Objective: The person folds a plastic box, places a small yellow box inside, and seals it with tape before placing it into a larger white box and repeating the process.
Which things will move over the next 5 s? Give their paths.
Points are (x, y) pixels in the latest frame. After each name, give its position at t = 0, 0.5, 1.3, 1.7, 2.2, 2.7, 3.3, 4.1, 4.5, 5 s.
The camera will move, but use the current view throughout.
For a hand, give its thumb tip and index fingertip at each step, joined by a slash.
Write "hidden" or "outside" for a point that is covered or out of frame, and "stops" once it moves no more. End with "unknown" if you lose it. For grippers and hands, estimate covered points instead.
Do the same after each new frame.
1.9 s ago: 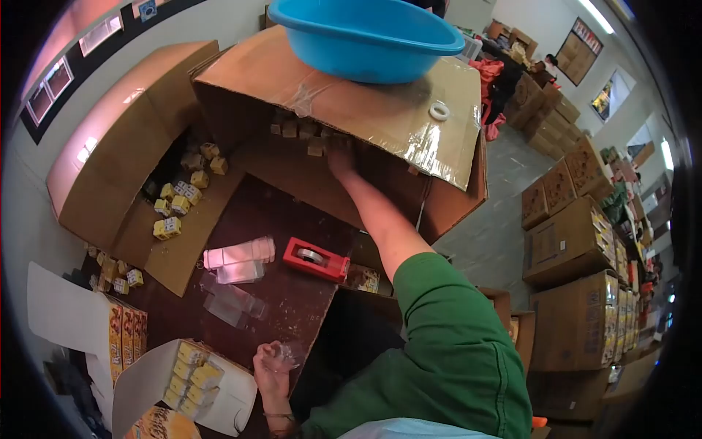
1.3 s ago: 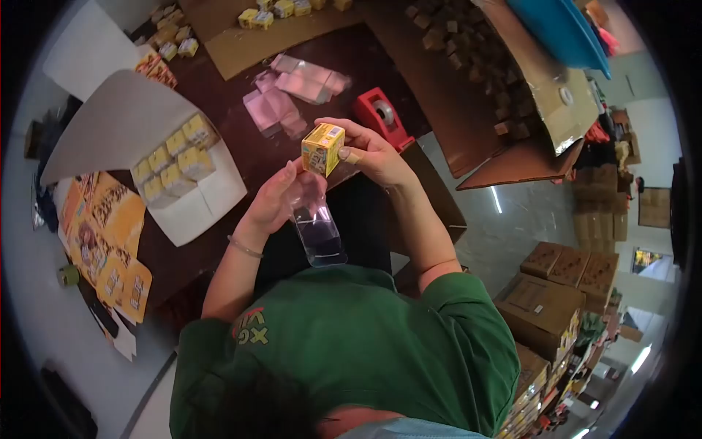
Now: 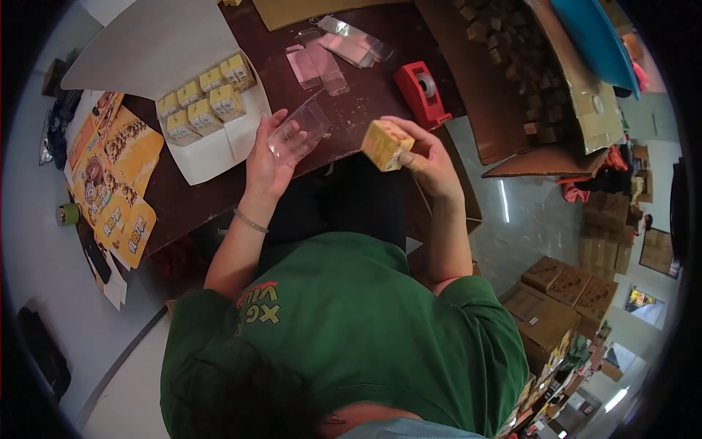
clear plastic box: (297, 133) (314, 135) (338, 152) (323, 118) (325, 120) (328, 114) (331, 129) (331, 132) (330, 131) (325, 128)
small yellow-orange printed box: (386, 145) (336, 134) (337, 169) (322, 117) (324, 118) (326, 113) (328, 130) hidden hidden hidden
small yellow and white box: hidden hidden hidden outside outside (355, 60) (350, 83) (329, 128) stops
left hand: (260, 117)/(285, 114) (274, 123)/(289, 115) (331, 172)/(352, 131) (328, 131)/(312, 104) (328, 131)/(314, 102) (329, 129)/(315, 101) (331, 146)/(321, 116) (329, 147)/(321, 118) (319, 134)/(320, 112) (324, 126)/(330, 112)
right hand: (398, 158)/(385, 118) (340, 155)/(348, 114) (358, 141)/(349, 142) outside outside (361, 61)/(349, 55) (351, 87)/(353, 67) (334, 129)/(329, 107) (328, 116)/(325, 107) (332, 123)/(329, 101)

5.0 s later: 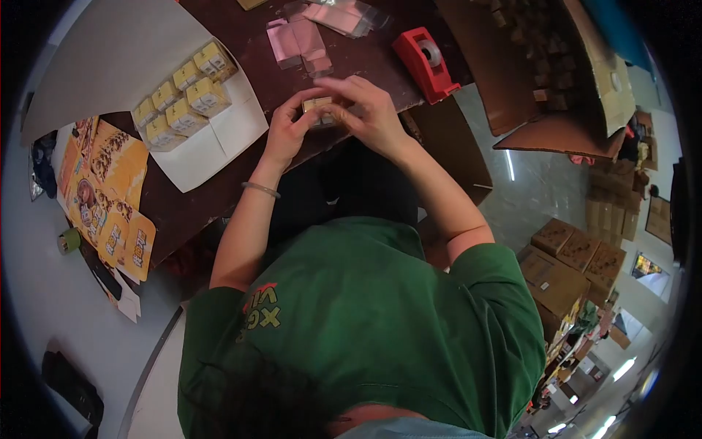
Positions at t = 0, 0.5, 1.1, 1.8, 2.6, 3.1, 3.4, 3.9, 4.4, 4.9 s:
clear plastic box: (320, 113) (324, 122) (347, 104) (413, 88) (388, 90) (400, 85) (417, 90) (417, 89) (399, 87) (315, 95)
small yellow and white box: (319, 111) (323, 121) (369, 102) (417, 86) (391, 88) hidden hidden hidden hidden (330, 88)
left hand: (319, 109)/(324, 93) (327, 132)/(322, 99) (357, 99)/(352, 61) (429, 90)/(431, 76) (401, 84)/(404, 73) (411, 88)/(414, 68) (430, 97)/(435, 82) (430, 97)/(435, 83) (414, 86)/(416, 73) (277, 131)/(275, 121)
right hand: (328, 107)/(322, 83) (320, 109)/(326, 95) (358, 121)/(337, 87) (456, 87)/(457, 85) (403, 103)/(414, 91) (407, 104)/(424, 73) (448, 83)/(446, 86) (442, 105)/(440, 107) (410, 99)/(420, 97) (333, 104)/(333, 65)

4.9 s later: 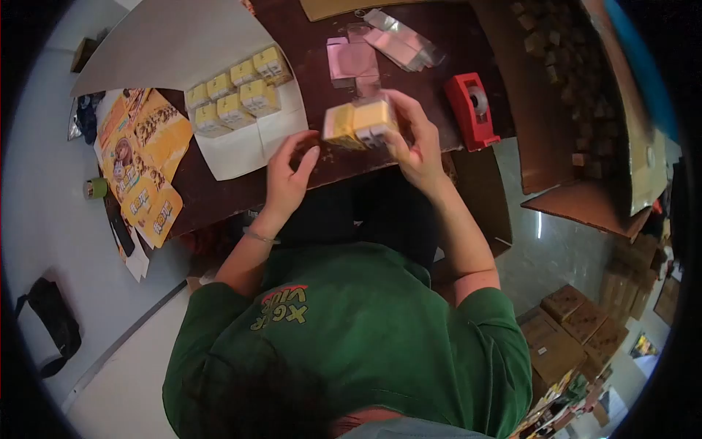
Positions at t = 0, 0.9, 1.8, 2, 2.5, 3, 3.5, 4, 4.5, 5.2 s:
clear plastic box: (359, 123) (272, 92) (277, 84) stops
small yellow and white box: (374, 120) (271, 90) (276, 80) stops
clear plastic box: hidden hidden (343, 126) (352, 166) (337, 222) (336, 228) (346, 205) (374, 149) (364, 151) (346, 149)
left hand: (317, 148)/(318, 137) (295, 166)/(290, 153) (351, 132)/(361, 95) (346, 176)/(376, 140) (320, 186)/(355, 191) (325, 235)/(349, 207) (341, 211)/(348, 168) (344, 127)/(358, 130) (350, 109)/(364, 131) (345, 110)/(355, 128)
right hand: (373, 137)/(381, 98) (288, 102)/(263, 70) (364, 110)/(368, 106) (364, 144)/(365, 127) (348, 210)/(344, 204) (339, 211)/(333, 200) (359, 208)/(348, 191) (427, 110)/(432, 72) (571, 98)/(582, 103) (562, 76)/(564, 67)

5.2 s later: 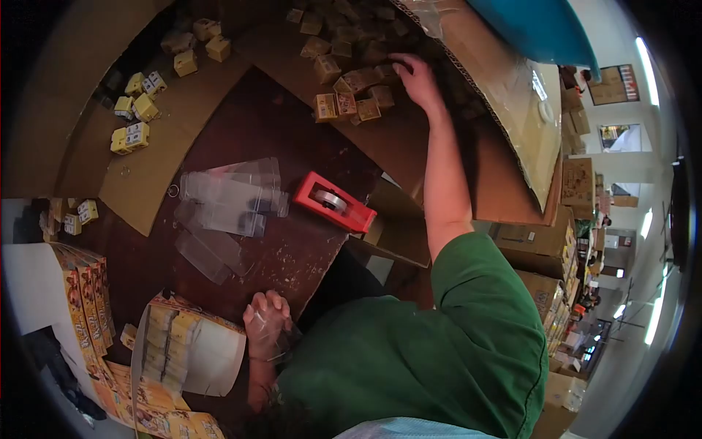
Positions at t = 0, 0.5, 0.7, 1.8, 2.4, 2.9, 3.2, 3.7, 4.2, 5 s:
clear plastic box: (274, 333) (275, 324) (284, 325) (307, 347) (274, 347) (288, 341) (304, 350) (305, 316) (288, 255) (268, 314)
small yellow-orange printed box: hidden (340, 99) (332, 140) (351, 364) (317, 338) (301, 342) (288, 353) (319, 309) (284, 250) (277, 318)
small yellow and white box: (137, 135) (137, 135) (137, 135) (137, 135) (137, 135) (137, 135) (137, 135) (137, 135) (137, 135) (170, 200)
left hand: (245, 304)/(263, 309) (247, 302)/(265, 306) (254, 307)/(272, 307) (276, 359)/(277, 333) (245, 368)/(238, 346) (255, 355)/(251, 337) (270, 344)/(275, 329) (295, 339)/(268, 305) (312, 269)/(250, 246) (288, 329)/(248, 290)
right hand: (394, 67)/(390, 53) (337, 111)/(335, 82) (335, 152)/(333, 115) (364, 372)/(346, 346) (326, 350)/(315, 318) (314, 348)/(301, 326) (329, 367)/(301, 362) (277, 332)/(272, 330) (152, 154)/(146, 150) (173, 222)/(162, 188)

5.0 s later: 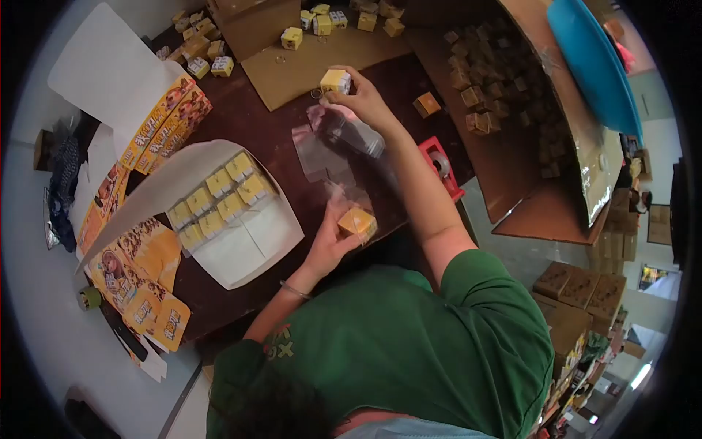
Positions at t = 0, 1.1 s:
clear plastic box: (351, 215) (344, 229)
small yellow and white box: (336, 83) (371, 199)
left hand: (363, 236)/(344, 189) (350, 241)/(334, 217)
right hand: (326, 98)/(331, 74) (377, 213)/(372, 181)

